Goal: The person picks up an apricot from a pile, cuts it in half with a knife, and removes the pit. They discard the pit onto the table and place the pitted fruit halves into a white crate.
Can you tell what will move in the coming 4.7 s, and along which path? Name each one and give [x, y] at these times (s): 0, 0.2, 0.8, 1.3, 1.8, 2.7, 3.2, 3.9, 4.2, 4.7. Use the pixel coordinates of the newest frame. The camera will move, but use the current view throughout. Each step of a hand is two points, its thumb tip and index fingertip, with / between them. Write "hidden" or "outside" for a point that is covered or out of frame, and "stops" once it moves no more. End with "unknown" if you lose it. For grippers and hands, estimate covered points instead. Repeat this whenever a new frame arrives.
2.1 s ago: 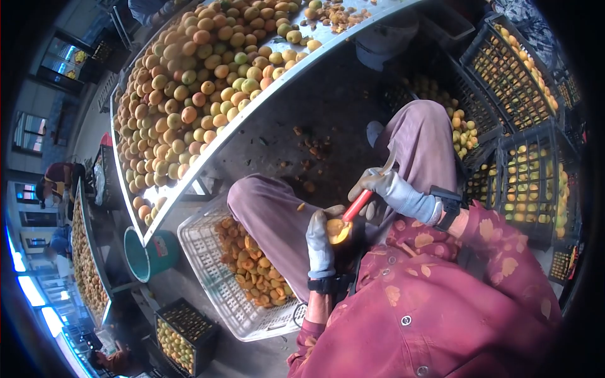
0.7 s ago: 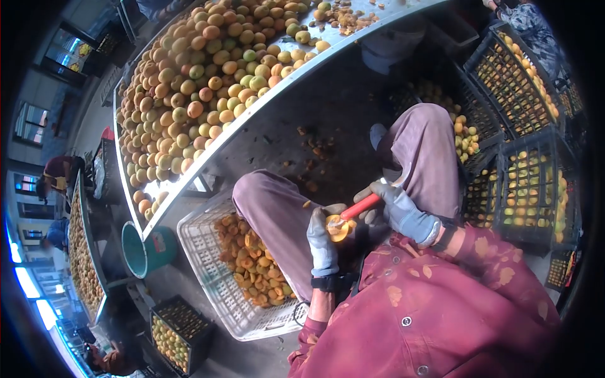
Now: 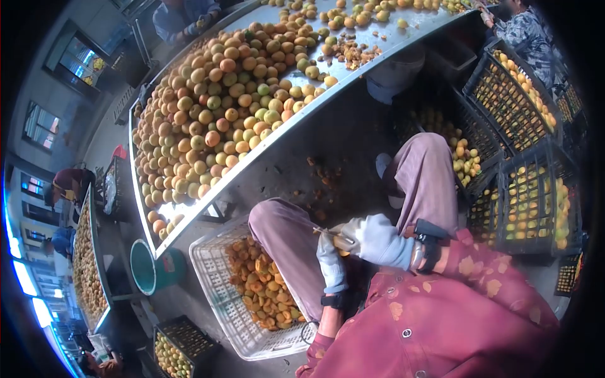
red-handled curved knife: [340, 239] [338, 240] [336, 239] [338, 246] [355, 209] [408, 117] [421, 138] [420, 139] [400, 156] [390, 152]
cut apricot halves: [342, 248] [338, 244] hidden hidden [324, 246] hidden hidden hidden hidden hidden
yellow-orange apricot: hidden hidden hidden hidden hidden [178, 184] [180, 184] [177, 181] [208, 172] [294, 129]
left hand: [326, 234]/[340, 229] [325, 232]/[340, 229] [326, 233]/[338, 227] [333, 234]/[341, 229] [308, 234]/[324, 226] [209, 239]/[207, 234] [180, 191]/[173, 184] [185, 186]/[168, 173] [219, 179]/[196, 158] [307, 141]/[284, 102]
right hand: [343, 242]/[343, 231] [337, 248]/[339, 233] [342, 251]/[341, 238] [341, 257]/[341, 240] [336, 215]/[340, 208] [393, 110]/[386, 116] [410, 140]/[401, 133] [409, 140]/[402, 134] [397, 162]/[389, 164] [386, 159]/[372, 160]

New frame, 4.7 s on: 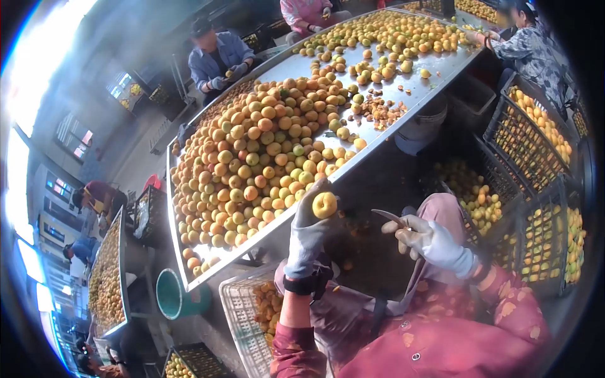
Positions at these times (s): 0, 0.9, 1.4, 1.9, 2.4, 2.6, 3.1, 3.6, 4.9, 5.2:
red-handled curved knife: [405, 225] [358, 171] [367, 159] [372, 142] [363, 163] [376, 153] [366, 158] [343, 177] [350, 157] [360, 153]
yellow-orange apricot: [325, 205] [345, 195] [345, 189] [360, 193] [349, 189] [349, 187] [344, 185] [338, 184] [332, 181] [332, 180]
left hand: [336, 215]/[318, 180] [354, 204]/[349, 185] [353, 200]/[349, 179] [365, 202]/[363, 183] [360, 193]/[354, 180] [359, 193]/[352, 182] [353, 193]/[347, 178] [345, 190]/[338, 174] [345, 186]/[331, 169] [342, 187]/[330, 167]
right hand: [399, 233]/[390, 231] [352, 163]/[342, 167] [357, 150]/[352, 160] [367, 139]/[359, 133] [350, 178]/[350, 176] [353, 173]/[353, 171] [360, 179]/[358, 175] [352, 184]/[360, 186] [361, 160]/[355, 186] [359, 168]/[353, 167]

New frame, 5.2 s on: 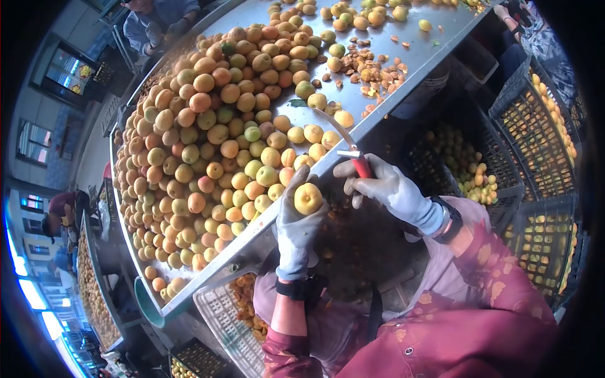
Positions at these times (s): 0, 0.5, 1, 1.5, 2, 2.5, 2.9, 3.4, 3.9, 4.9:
red-handled curved knife: [355, 156] [353, 171] [352, 187] [348, 201] [353, 206] [351, 211] [351, 220] [349, 211] [351, 212] [349, 207]
yellow-orange apricot: [308, 198] [311, 201] [307, 202] [303, 208] [307, 219] [309, 222] [303, 220] [306, 206] [311, 198] [318, 192]
left hand: [325, 206]/[303, 172] [327, 211]/[308, 177] [321, 215]/[304, 180] [315, 218]/[304, 183] [323, 232]/[313, 193] [328, 230]/[321, 200] [318, 232]/[318, 199] [309, 208]/[307, 185] [303, 194]/[308, 179] [304, 185]/[330, 183]
right hand: [355, 185]/[342, 177] [354, 186]/[349, 173] [352, 201]/[346, 195] [348, 211]/[344, 203] [356, 214]/[351, 205] [355, 221]/[353, 212] [342, 230]/[345, 222] [343, 225]/[346, 223] [341, 220]/[345, 215] [341, 220]/[346, 212]

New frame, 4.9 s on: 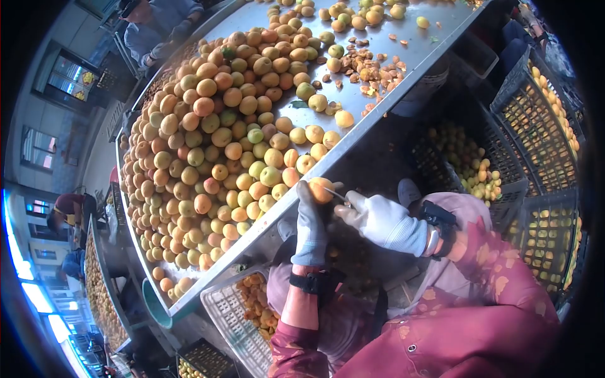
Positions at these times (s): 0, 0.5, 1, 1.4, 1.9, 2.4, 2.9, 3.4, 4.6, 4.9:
red-handled curved knife: [350, 204] [350, 204] [347, 211] [347, 217] [355, 189] [354, 188] [369, 169] [371, 169] [379, 188] [403, 179]
yellow-orange apricot: [320, 191] [319, 191] [314, 195] [312, 203] [340, 209] [349, 217] [308, 212] [340, 202] [337, 198] [331, 196]
left hand: [305, 184]/[330, 181] [302, 182]/[337, 182] [290, 189]/[320, 182] [300, 198]/[325, 188] [357, 211]/[337, 191] [362, 221]/[345, 200] [302, 209]/[314, 190] [345, 203]/[340, 184] [340, 196]/[332, 180] [332, 194]/[324, 179]
right hand: [341, 217]/[347, 209] [346, 221]/[351, 209] [340, 218]/[351, 208] [337, 228]/[339, 226] [337, 203]/[343, 196] [334, 201]/[336, 199] [351, 179]/[342, 180] [354, 169]/[346, 145] [363, 190]/[361, 183] [371, 184]/[369, 177]

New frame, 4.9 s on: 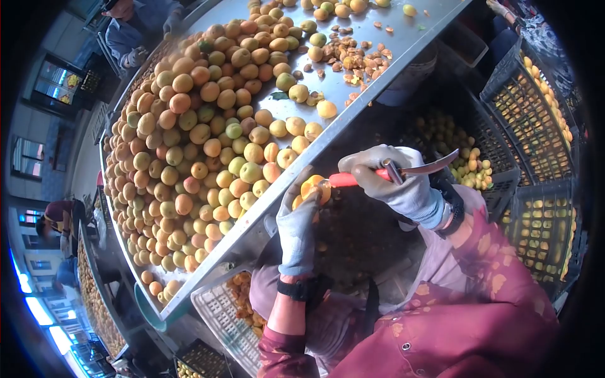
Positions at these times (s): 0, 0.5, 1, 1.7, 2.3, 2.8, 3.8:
red-handled curved knife: [390, 173] [367, 190] [376, 159] [377, 169] [372, 168] [370, 154] [341, 184]
yellow-orange apricot: [314, 192] [315, 193] [315, 198] [315, 189] [315, 196] [309, 198] [327, 199]
left hand: [314, 190]/[306, 174] [317, 189]/[308, 173] [318, 194]/[313, 179] [316, 188]/[307, 172] [313, 193]/[308, 177] [307, 194]/[303, 177] [324, 201]/[326, 191]
right hand: [356, 179]/[353, 171] [345, 183]/[344, 176] [350, 169]/[347, 169] [349, 179]/[347, 169] [347, 175]/[344, 170] [348, 152]/[341, 160] [332, 207]/[326, 181]

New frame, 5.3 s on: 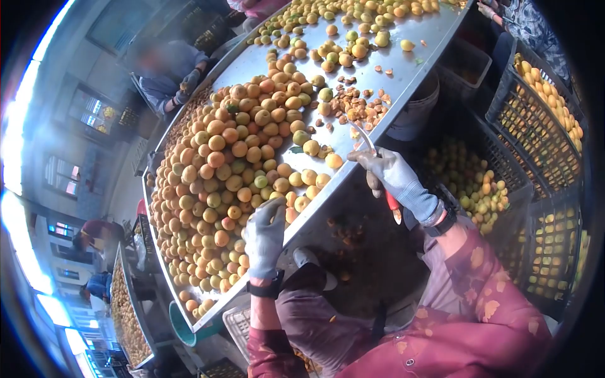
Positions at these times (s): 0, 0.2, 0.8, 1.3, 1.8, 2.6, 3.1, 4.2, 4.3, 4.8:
red-handled curved knife: [380, 167] [385, 161] [386, 159] [383, 162] [343, 188] [326, 202] [322, 206] [328, 204] [330, 204] [330, 214]
yellow-green apricot: [311, 147] [311, 147] [312, 147] [304, 145] [299, 207] [308, 221] [321, 223] [304, 213] [301, 213] [306, 214]
left hand: [281, 210]/[281, 202] [301, 177]/[301, 169] [312, 151]/[309, 137] [311, 148]/[303, 126] [279, 198]/[305, 184] [283, 205]/[307, 205] [295, 207]/[318, 207] [305, 213]/[298, 194] [297, 213]/[292, 191] [314, 223]/[299, 194]
right hand: [359, 156]/[359, 167] [366, 149]/[365, 160] [368, 151]/[365, 161] [364, 149]/[361, 166] [339, 190]/[328, 198] [320, 209]/[313, 191] [316, 216]/[310, 186] [321, 211]/[314, 209] [323, 213]/[319, 209] [324, 224]/[321, 210]

